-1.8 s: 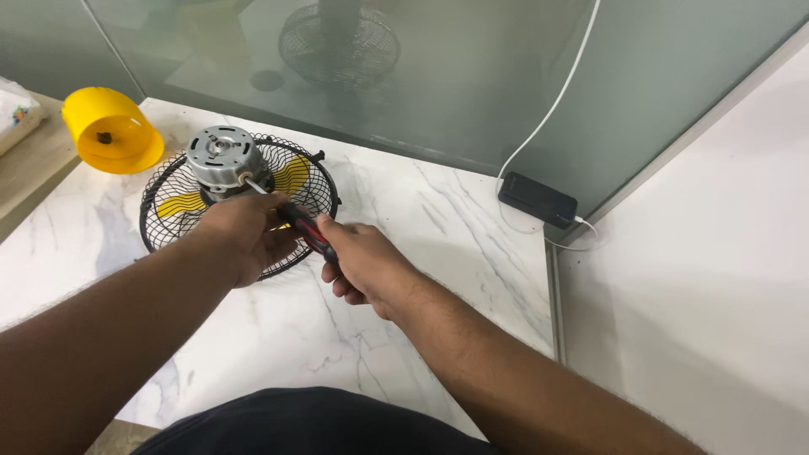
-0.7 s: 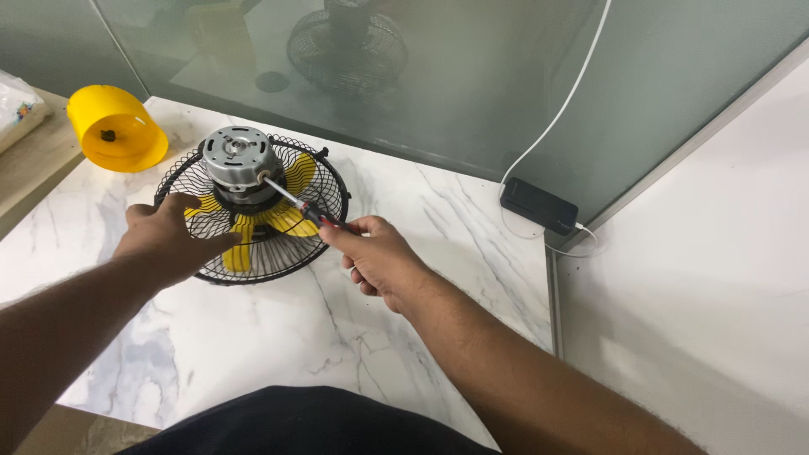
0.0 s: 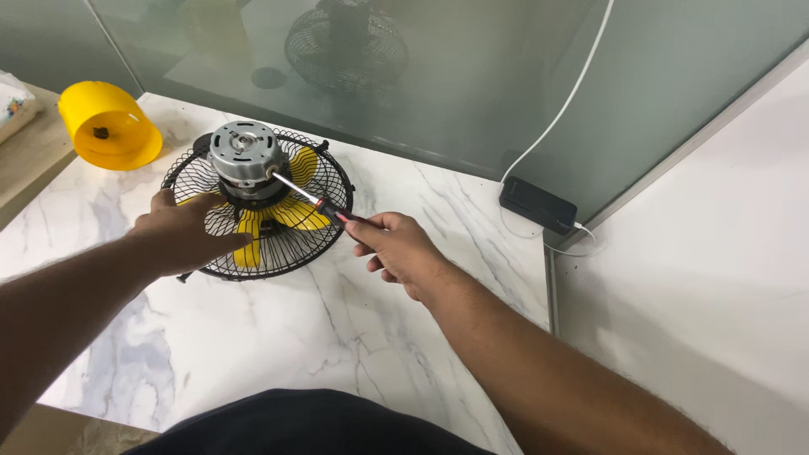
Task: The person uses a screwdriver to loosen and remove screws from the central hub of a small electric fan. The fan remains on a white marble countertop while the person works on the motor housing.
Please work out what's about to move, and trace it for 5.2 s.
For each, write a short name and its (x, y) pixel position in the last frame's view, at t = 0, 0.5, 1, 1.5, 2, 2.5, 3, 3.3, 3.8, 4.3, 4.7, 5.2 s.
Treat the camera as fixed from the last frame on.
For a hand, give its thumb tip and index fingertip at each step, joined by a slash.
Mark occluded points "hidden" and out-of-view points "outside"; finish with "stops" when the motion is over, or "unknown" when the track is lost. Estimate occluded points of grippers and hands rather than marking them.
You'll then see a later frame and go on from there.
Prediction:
left hand: (247, 242)/(218, 199) (256, 242)/(225, 198) (257, 243)/(227, 195) (259, 243)/(229, 195) (259, 240)/(232, 196) stops
right hand: (349, 225)/(356, 234) (358, 221)/(363, 232) (353, 226)/(357, 238) (356, 227)/(361, 227) (353, 226)/(356, 228) (352, 222)/(356, 226) (354, 212)/(358, 230) (369, 205)/(359, 235) (359, 211)/(356, 232) (357, 214)/(358, 229) (349, 231)/(357, 229) (357, 217)/(356, 231)

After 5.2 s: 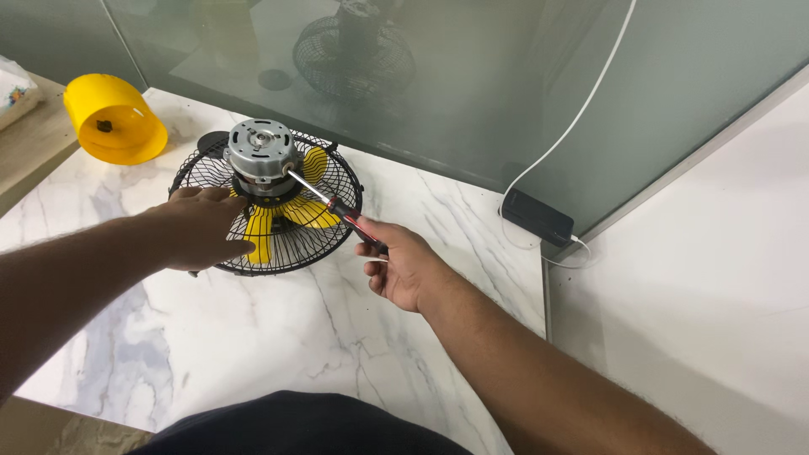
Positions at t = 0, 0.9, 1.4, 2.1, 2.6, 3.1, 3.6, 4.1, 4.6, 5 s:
red and black screwdriver: (338, 207) (339, 208) (338, 208) (338, 211) (340, 210) (356, 197) stops
left hand: (250, 250)/(241, 196) (251, 253)/(241, 200) (251, 252)/(241, 197) (253, 251)/(243, 195) (254, 255)/(243, 201) (271, 265)/(252, 224) (265, 265)/(274, 213) stops
right hand: (364, 219)/(362, 233) (378, 215)/(361, 251) (370, 217)/(362, 245) (375, 218)/(354, 250) (379, 215)/(364, 247) (391, 214)/(398, 213) (409, 192)/(398, 225) (412, 197)/(399, 230) (398, 208)/(394, 215) (404, 200)/(394, 216)

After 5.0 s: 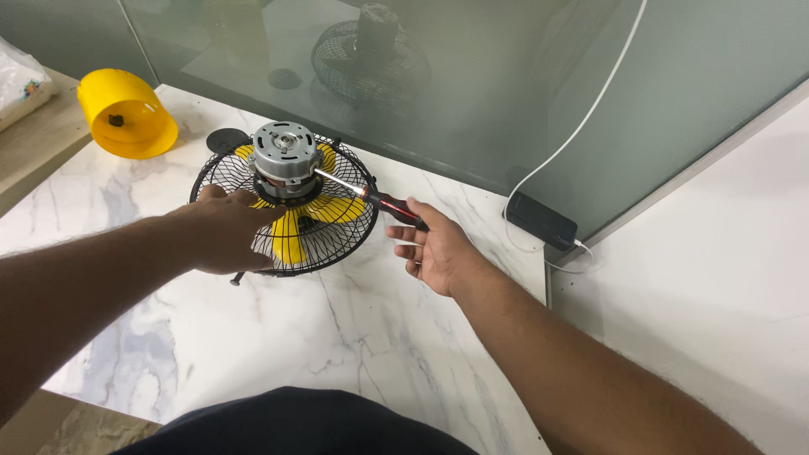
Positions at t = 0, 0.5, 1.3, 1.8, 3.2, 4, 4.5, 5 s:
left hand: (270, 267)/(285, 210) (271, 268)/(284, 210) (270, 270)/(283, 212) (269, 271)/(284, 212) (278, 246)/(268, 194) (294, 229)/(296, 145) stops

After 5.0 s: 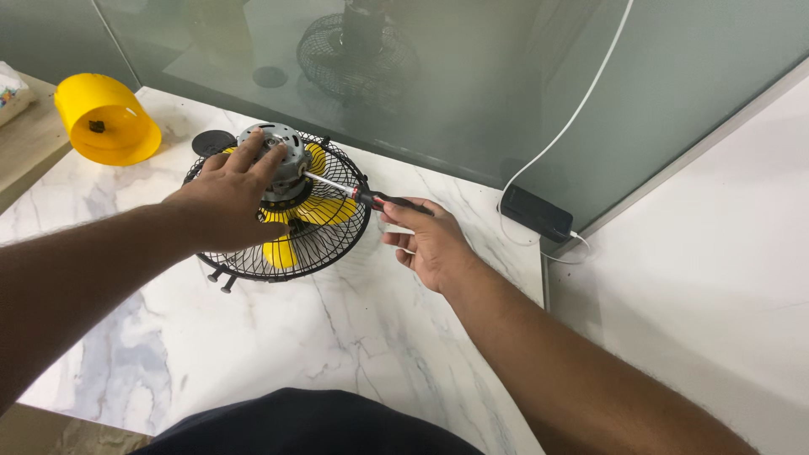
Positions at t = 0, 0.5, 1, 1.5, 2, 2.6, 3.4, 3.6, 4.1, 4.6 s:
red and black screwdriver: (362, 196) (367, 197) (355, 198) (347, 198) (332, 192) (330, 180) (332, 185) (335, 185) (336, 189) (336, 197)
left hand: (284, 236)/(281, 147) (285, 237)/(283, 147) (282, 239)/(282, 147) (278, 241)/(282, 149) (255, 264)/(234, 185) (247, 283)/(247, 206) (243, 285)/(249, 206) stops
right hand: (393, 203)/(393, 206) (403, 194)/(401, 211) (369, 184)/(381, 193) (356, 186)/(372, 190) (343, 188)/(366, 161) (339, 156)/(362, 153) (347, 171)/(370, 164) (346, 172)/(374, 153) (352, 184)/(373, 171) (344, 194)/(364, 185)

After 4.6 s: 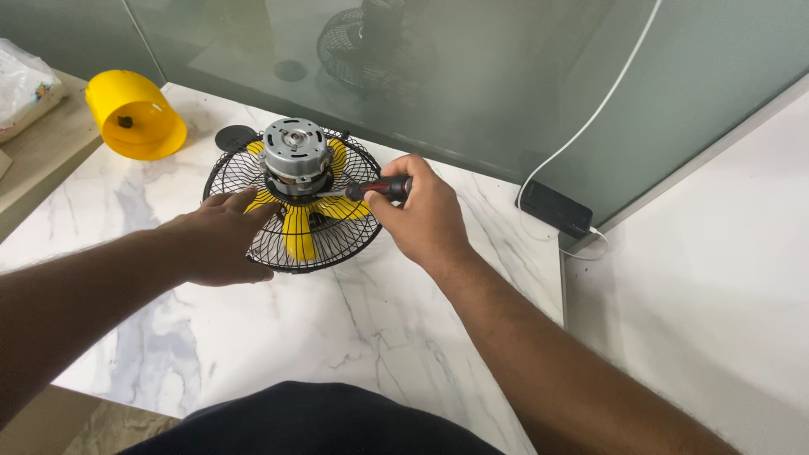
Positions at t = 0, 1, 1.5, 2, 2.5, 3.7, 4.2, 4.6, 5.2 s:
red and black screwdriver: (358, 192) (353, 183) (358, 176) (356, 175) (357, 179) (364, 185) (368, 191) (366, 188) (359, 192)
left hand: (267, 277)/(276, 202) (274, 260)/(280, 215) (289, 264)/(288, 222) (277, 272)/(271, 196) (275, 280)/(270, 199) (269, 286)/(275, 195) stops
right hand: (366, 189)/(385, 180) (355, 163)/(381, 154) (372, 160)/(394, 136) (369, 170)/(382, 144) (365, 160)/(391, 157) (380, 171)/(390, 160) (382, 188)/(399, 155) (379, 166)/(399, 157) (357, 190)/(378, 182)

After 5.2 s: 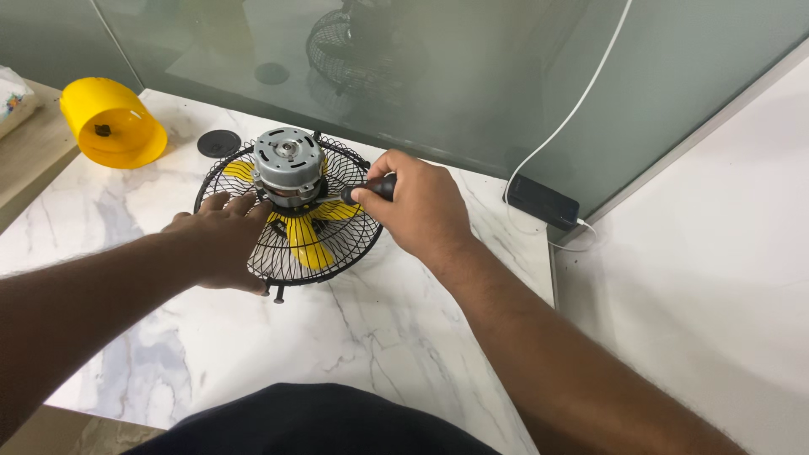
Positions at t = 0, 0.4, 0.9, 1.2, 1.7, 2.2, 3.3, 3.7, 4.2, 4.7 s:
red and black screwdriver: (354, 195) (362, 192) (364, 192) (363, 193) (369, 202) (377, 221) (376, 230) (362, 224) (357, 221) (356, 211)
right hand: (351, 192)/(372, 184) (374, 184)/(394, 186) (380, 170)/(395, 181) (375, 196)/(391, 177) (379, 213)/(402, 205) (392, 223)/(408, 242) (380, 240)/(410, 266) (368, 234)/(405, 261) (354, 228)/(399, 259) (363, 225)/(388, 225)

